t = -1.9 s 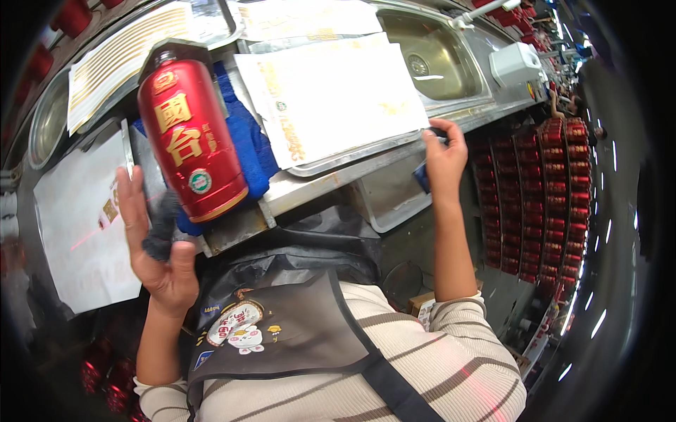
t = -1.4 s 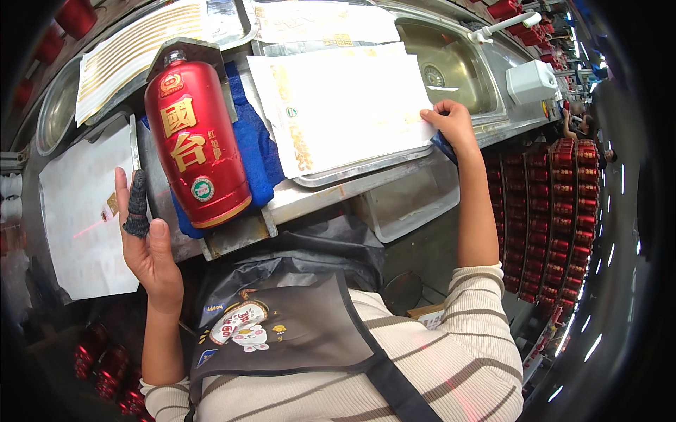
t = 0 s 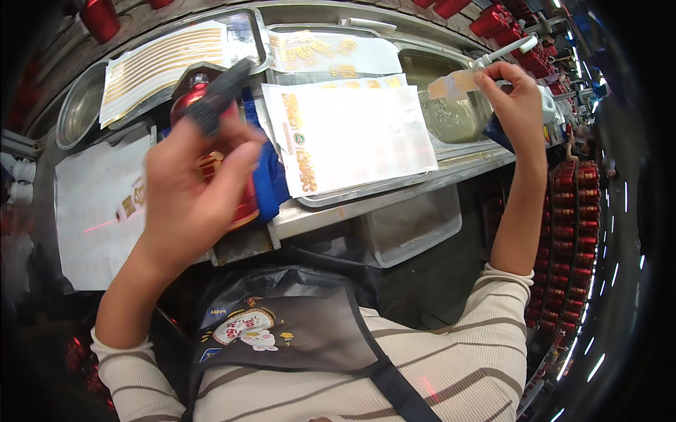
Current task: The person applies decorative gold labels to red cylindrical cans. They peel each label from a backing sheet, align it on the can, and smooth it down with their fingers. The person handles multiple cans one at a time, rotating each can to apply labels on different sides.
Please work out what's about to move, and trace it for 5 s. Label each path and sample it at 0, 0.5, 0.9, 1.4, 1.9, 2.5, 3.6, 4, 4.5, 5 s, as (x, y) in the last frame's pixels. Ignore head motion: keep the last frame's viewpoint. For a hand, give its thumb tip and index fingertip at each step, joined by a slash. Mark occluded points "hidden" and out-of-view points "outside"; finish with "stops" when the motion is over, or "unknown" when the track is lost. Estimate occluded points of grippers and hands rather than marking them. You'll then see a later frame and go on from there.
translucent gold-patterned label strip: (454, 84) (256, 203) (227, 196) stops
small blue scraper card: (497, 132) (403, 235) (325, 232) (317, 234) (317, 236) (315, 234) (314, 237) (316, 241) (303, 249) (305, 246)
left hand: (247, 152)/(250, 118) (216, 218)/(203, 198) (176, 209)/(166, 197) (169, 213)/(161, 202) (168, 214)/(163, 206) (169, 211)/(160, 208) (167, 214)/(160, 201) (167, 218)/(161, 204) stops
right hand: (481, 75)/(484, 76) (370, 157)/(374, 160) (297, 170)/(302, 176) (293, 175)/(299, 181) (296, 174)/(301, 180) (296, 173)/(302, 180) (297, 174)/(303, 182) (302, 174)/(303, 177) (273, 192)/(292, 170) (281, 186)/(295, 177)

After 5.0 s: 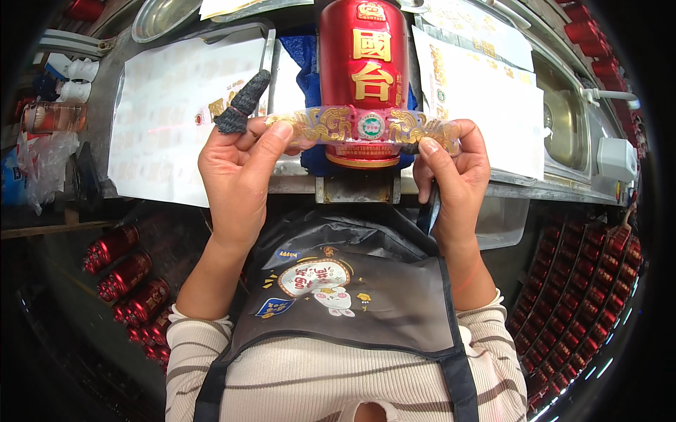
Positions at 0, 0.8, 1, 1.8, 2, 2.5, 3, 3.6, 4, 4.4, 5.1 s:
translucent gold-patterned label strip: (370, 127) (370, 127) (370, 127) (366, 152) (370, 130) (369, 126) stops
small blue scraper card: (430, 211) (417, 218) (427, 214) (436, 227) (432, 209) (431, 198) (432, 197) (429, 190) (432, 186) (407, 211) (408, 204)
left hand: (282, 127)/(278, 117) (330, 138)/(288, 105) (323, 134)/(288, 102) (279, 149)/(255, 114) (283, 132)/(272, 118) (285, 129)/(271, 118) (283, 124)/(273, 115) (292, 118)/(286, 113) (294, 113)/(287, 103) (356, 120)/(333, 71) (319, 116)/(306, 92)
right hand: (426, 138)/(440, 134) (396, 151)/(430, 112) (416, 143)/(434, 119) (443, 149)/(464, 157) (436, 136)/(452, 140) (428, 127)/(442, 129) (427, 127)/(442, 131) (421, 124)/(431, 125) (432, 115)/(434, 110) (379, 141)/(410, 105) (391, 122)/(405, 101)

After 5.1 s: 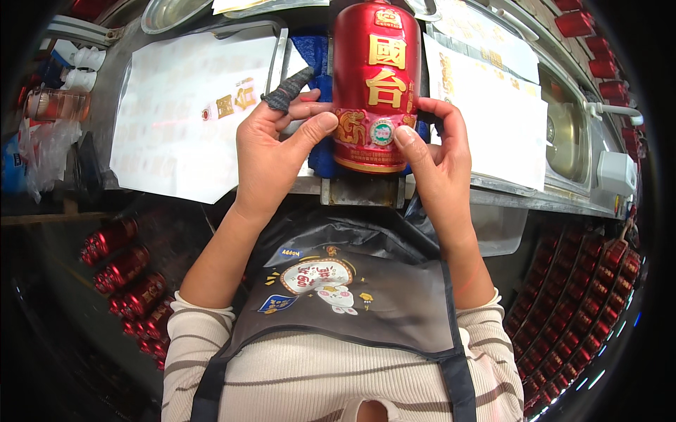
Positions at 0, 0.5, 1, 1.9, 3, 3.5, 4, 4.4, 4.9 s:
translucent gold-patterned label strip: (379, 129) (382, 129) (382, 129) (378, 132) (437, 191) (445, 152) (506, 127) (558, 119) (527, 123)
small blue scraper card: (413, 209) (425, 200) (415, 220) (425, 194) hidden hidden (565, 200) (575, 161) (536, 152)
left hand: (329, 117)/(317, 93) (305, 116)/(296, 89) (366, 142)/(335, 82) (318, 141)/(307, 116) (466, 179)/(466, 80) (376, 123)/(375, 64) (436, 109)/(433, 79) (321, 42)/(330, 41) (247, 28)/(248, 33)
right hand: (400, 128)/(414, 107) (411, 122)/(417, 98) (395, 151)/(419, 110) (417, 137)/(417, 125) (426, 207)/(423, 181) (482, 181)/(478, 173) (557, 143)/(549, 133) (577, 132)/(576, 134) (541, 145)/(543, 144)

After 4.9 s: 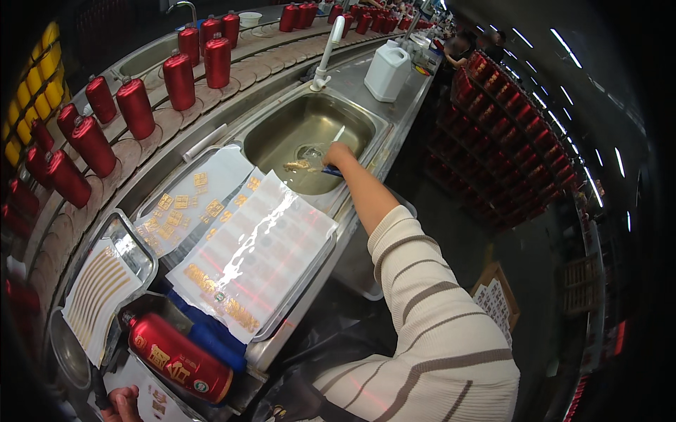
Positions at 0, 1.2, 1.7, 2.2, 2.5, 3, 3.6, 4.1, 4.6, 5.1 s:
translucent gold-patterned label strip: (304, 166) (169, 317) (209, 383) (245, 392) (217, 378) (209, 364) (211, 363) (208, 359) (196, 366) (195, 367)
small blue scraper card: (332, 170) (238, 285) (293, 361) (325, 384) (293, 365) (279, 351) (277, 348) (274, 343) hidden hidden
left hand: (123, 392)/(125, 388) (185, 335)/(146, 266) (196, 410)/(170, 393) (213, 419)/(199, 410) (194, 405)/(181, 398) (184, 391)/(174, 386) (185, 389)/(179, 387) (175, 380)/(161, 365) (180, 375)/(155, 353) (177, 377)/(156, 356)
right hand: (328, 162)/(329, 157) (157, 300)/(151, 280) (230, 368)/(229, 353) (269, 376)/(275, 368) (237, 354)/(244, 346) (226, 338)/(232, 332) (224, 334)/(231, 330) (226, 317)/(219, 309) (200, 363)/(198, 333) (201, 361)/(196, 331)

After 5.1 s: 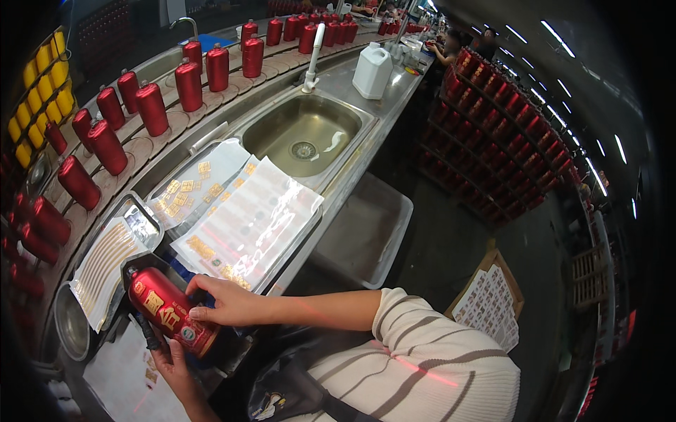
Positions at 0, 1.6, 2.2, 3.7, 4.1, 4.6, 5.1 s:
translucent gold-patterned label strip: (189, 332) (199, 319) stops
small blue scraper card: hidden (250, 316) (250, 324) (259, 324) (259, 330) (259, 332) (253, 323)
left hand: (170, 340)/(153, 322) (175, 339)/(157, 322) (187, 338)/(158, 317) (182, 342)/(168, 324) (196, 341)/(172, 323) (196, 341)/(165, 322) (196, 332)/(168, 319)
right hand: (193, 319)/(192, 294) (198, 301)/(193, 288) (198, 312)/(193, 287) (213, 309)/(196, 286) (210, 318)/(195, 286) (210, 320)/(197, 289) (199, 308)/(197, 289)

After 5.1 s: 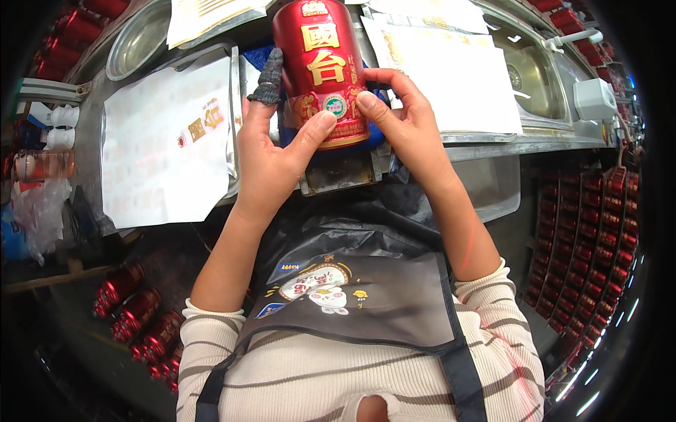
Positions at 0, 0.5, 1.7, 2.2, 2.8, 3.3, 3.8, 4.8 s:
small blue scraper card: (395, 166) (397, 164) (429, 149) (413, 166) (395, 167) (402, 168) (396, 165) (405, 168)
left hand: (330, 118)/(299, 78) (335, 112)/(304, 82) (339, 123)/(296, 67) (346, 115)/(309, 87) (344, 97)/(307, 65) (348, 118)/(302, 73) (325, 130)/(289, 78) (284, 115)/(267, 88)
right hand: (357, 97)/(361, 78) (363, 89)/(358, 79) (399, 95)/(399, 96) (391, 100)/(405, 86) (355, 96)/(366, 83) (366, 96)/(368, 83) (354, 89)/(365, 80) (362, 97)/(367, 79)

